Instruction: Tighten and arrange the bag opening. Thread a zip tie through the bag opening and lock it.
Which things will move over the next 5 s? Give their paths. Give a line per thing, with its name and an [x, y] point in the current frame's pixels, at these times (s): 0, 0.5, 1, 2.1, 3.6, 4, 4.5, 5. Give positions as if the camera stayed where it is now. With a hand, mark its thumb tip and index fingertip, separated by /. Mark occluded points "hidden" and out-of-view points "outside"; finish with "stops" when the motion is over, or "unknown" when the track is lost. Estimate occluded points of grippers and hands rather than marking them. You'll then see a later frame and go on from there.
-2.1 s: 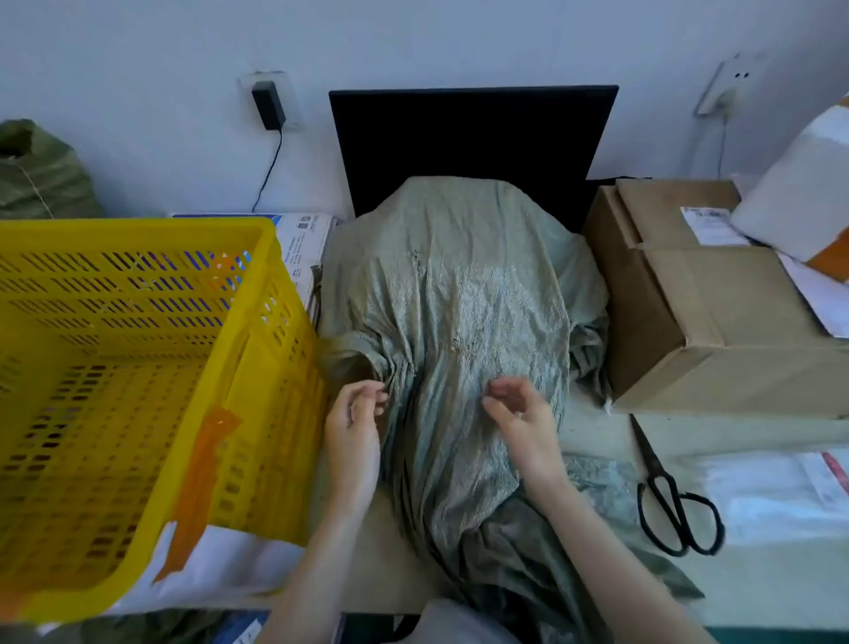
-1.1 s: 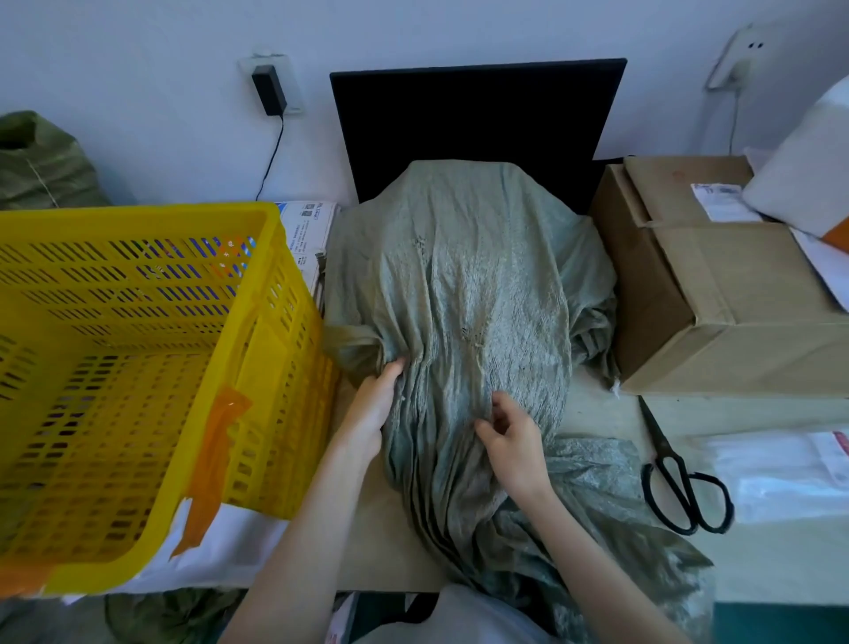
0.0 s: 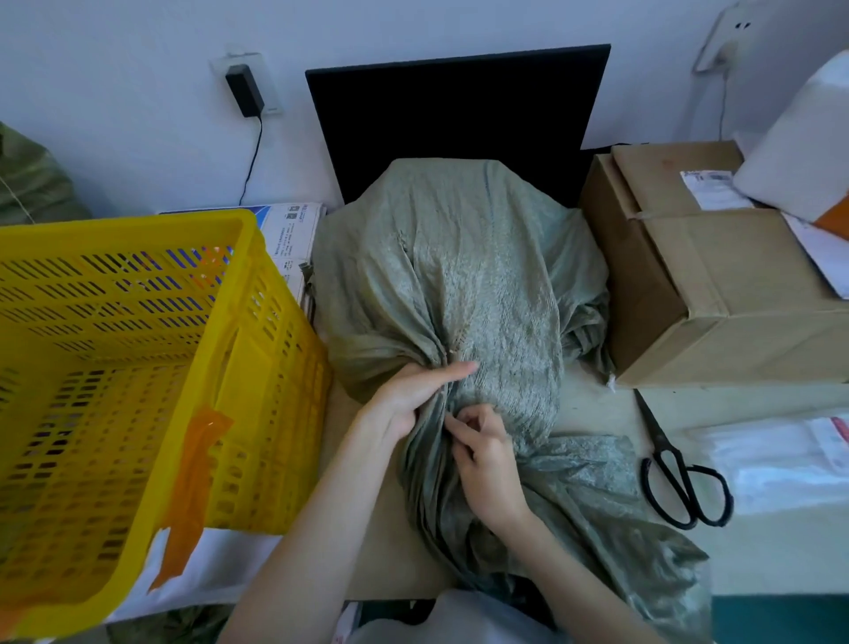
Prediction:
white zip tie: hidden hidden hidden hidden hidden hidden [746, 425] [676, 332]
left hand: [483, 367]/[467, 373] [472, 372]/[457, 377] [504, 350]/[491, 371] [503, 368]/[495, 389] [502, 361]/[499, 386] [504, 364]/[498, 389] [502, 367]/[497, 386] [501, 367]/[489, 390]
right hand: [461, 439]/[443, 413] [526, 398]/[561, 381] [485, 414]/[481, 405] [496, 430]/[491, 417] [738, 454]/[708, 450] [738, 442]/[713, 424] [714, 431]/[715, 423] [682, 261]/[684, 262]

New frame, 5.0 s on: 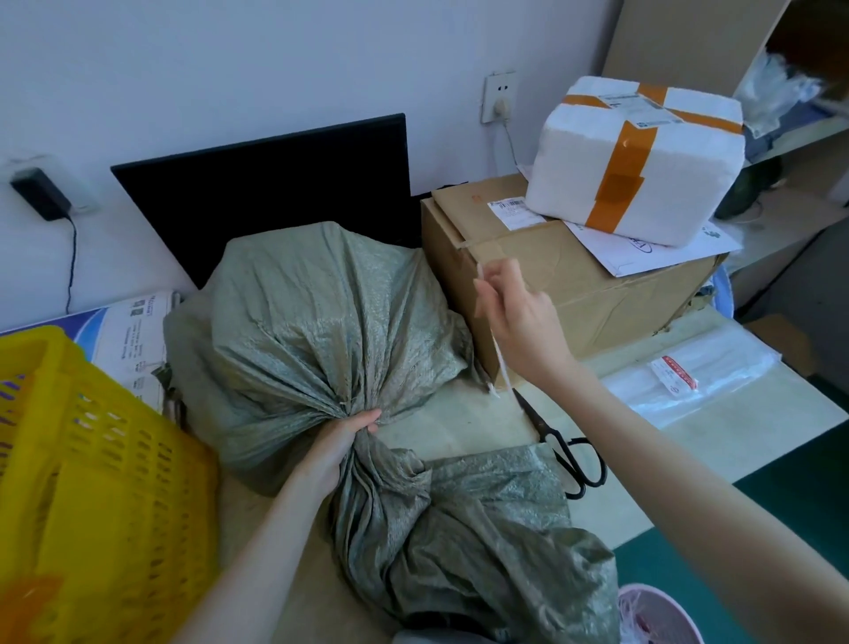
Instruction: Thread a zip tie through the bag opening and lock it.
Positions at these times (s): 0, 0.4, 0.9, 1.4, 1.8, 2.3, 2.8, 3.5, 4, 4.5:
gray-green woven sack: [356, 402] [356, 406] [350, 407] [347, 410] [348, 409] [349, 408] [349, 409] [345, 410] [339, 413] [334, 406]
white zip tie: [496, 339] [441, 314] [453, 356] [442, 362] [411, 384] [460, 398] [414, 413] [410, 414] [411, 423] [386, 419]
left hand: [382, 408]/[375, 434] [381, 410]/[376, 434] [380, 411]/[375, 434] [379, 408]/[375, 430] [380, 414]/[382, 425] [379, 412]/[386, 425] [377, 420]/[387, 429] [363, 402]/[360, 403] [291, 449]/[297, 442] [260, 461]/[236, 468]
right hand: [480, 281]/[486, 280] [456, 224]/[461, 223] [446, 337]/[452, 344] [443, 364]/[427, 367] [407, 379]/[393, 395] [449, 411]/[457, 424] [403, 424]/[411, 439] [405, 420]/[406, 428] [391, 421]/[386, 434] [389, 416]/[405, 418]

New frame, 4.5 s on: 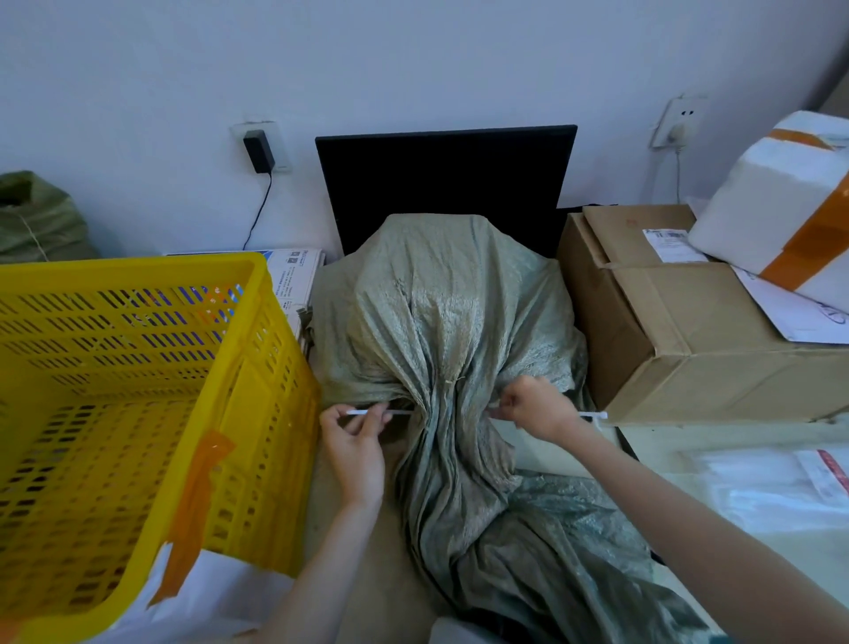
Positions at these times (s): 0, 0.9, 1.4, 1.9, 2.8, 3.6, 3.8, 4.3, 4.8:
white zip tie: [491, 413] [380, 369] [437, 313] [454, 320] [466, 328] stops
left hand: [373, 412]/[355, 410] [348, 343]/[358, 341] [440, 315]/[437, 320] [440, 323]/[454, 332] [450, 329]/[441, 328] [451, 329]/[442, 329] [453, 329]/[443, 328] [453, 328]/[444, 327] [456, 329]/[451, 330]
right hand: [492, 411]/[508, 418] [513, 355]/[508, 355] [507, 331]/[502, 331] [490, 320]/[470, 310] [488, 323]/[485, 327] [488, 325]/[486, 329] [481, 327]/[480, 335] [470, 336]/[474, 340] [483, 323]/[482, 338]

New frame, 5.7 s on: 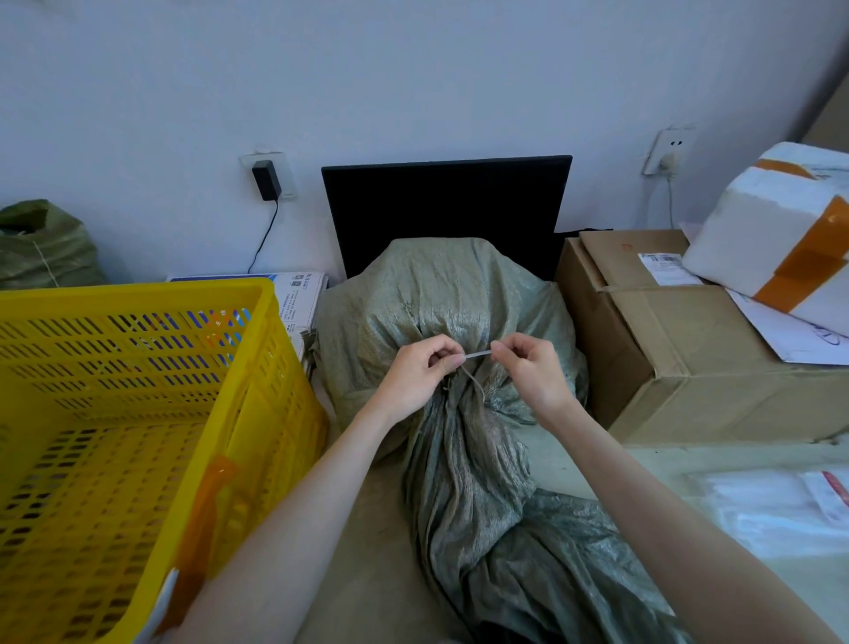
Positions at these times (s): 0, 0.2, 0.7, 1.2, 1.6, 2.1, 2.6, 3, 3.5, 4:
white zip tie: [475, 356] [473, 357] [483, 360] [496, 365] [504, 364] [496, 377] [508, 383] [514, 385] [531, 378] [533, 371]
left hand: [464, 356]/[465, 362] [455, 359]/[457, 364] [451, 370]/[453, 375] [452, 378]/[455, 382] [463, 385]/[464, 389] [467, 389]/[465, 389] [461, 399]/[460, 396] [458, 401]/[457, 396] [459, 401]/[459, 401] [455, 406]/[454, 407]
right hand: [493, 343]/[495, 365] [504, 341]/[504, 363] [534, 336]/[535, 359] [562, 341]/[561, 362] [490, 346]/[498, 377] [500, 347]/[516, 390] [528, 356]/[551, 400] [539, 357]/[564, 402] [526, 361]/[545, 401] [618, 445]/[618, 450]

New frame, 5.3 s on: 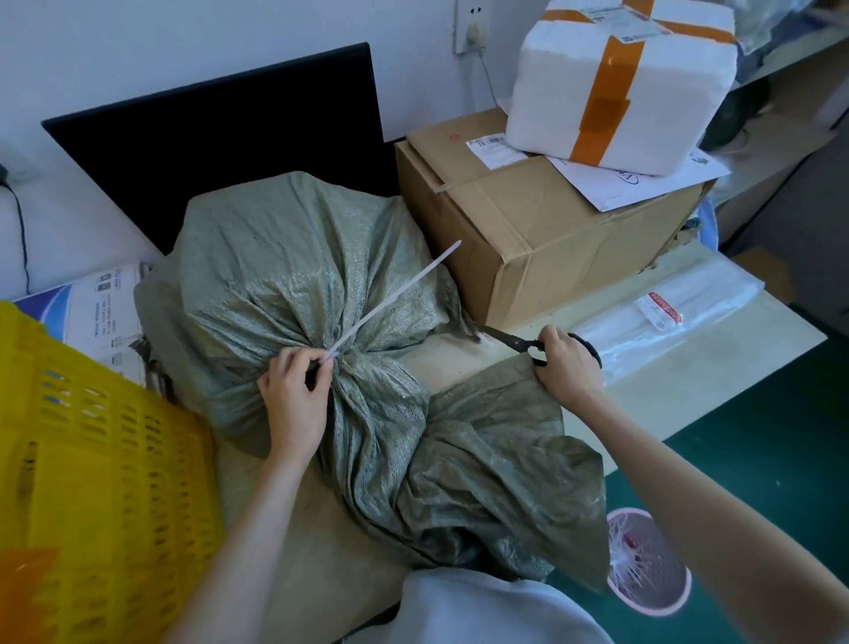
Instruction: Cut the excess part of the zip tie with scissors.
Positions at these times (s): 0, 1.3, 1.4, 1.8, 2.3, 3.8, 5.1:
white zip tie: [393, 297] [218, 338] [201, 340] [190, 357] [196, 405] [211, 418] [452, 381]
black scissors: [537, 348] [397, 287] [384, 299] [368, 347] [356, 350] [375, 334] [582, 370]
left hand: [329, 364]/[327, 364] [275, 349]/[286, 348] [263, 350]/[270, 346] [233, 355]/[239, 350] [243, 386]/[252, 382] [223, 408]/[231, 402] [460, 381]/[478, 387]
right hand: [543, 361]/[548, 346] [404, 314]/[433, 267] [391, 339]/[430, 285] [377, 382]/[406, 320] [368, 363]/[370, 317] [366, 341]/[399, 323] [581, 379]/[597, 377]

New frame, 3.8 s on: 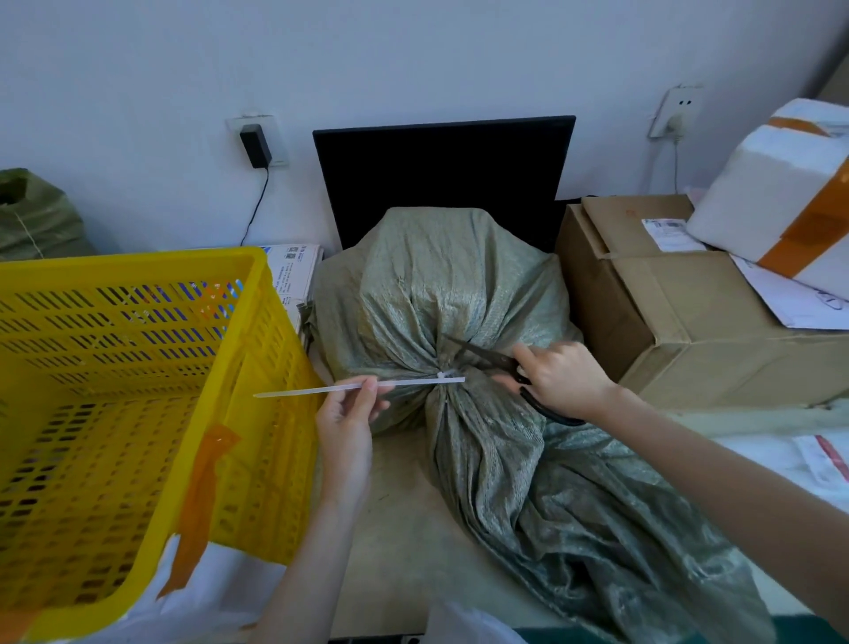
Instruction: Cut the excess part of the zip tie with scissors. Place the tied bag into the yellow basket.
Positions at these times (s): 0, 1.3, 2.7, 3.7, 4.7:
white zip tie: [359, 386] [560, 441] [642, 472] outside hidden
black scissors: [513, 368] [698, 493] [662, 485] stops
left hand: [370, 382]/[378, 379] [568, 444]/[587, 457] [645, 464]/[658, 490] [790, 598]/[815, 611] [775, 616]/[800, 640]
right hand: [498, 371]/[532, 366] [704, 498]/[725, 505] [705, 471]/[694, 470] outside outside

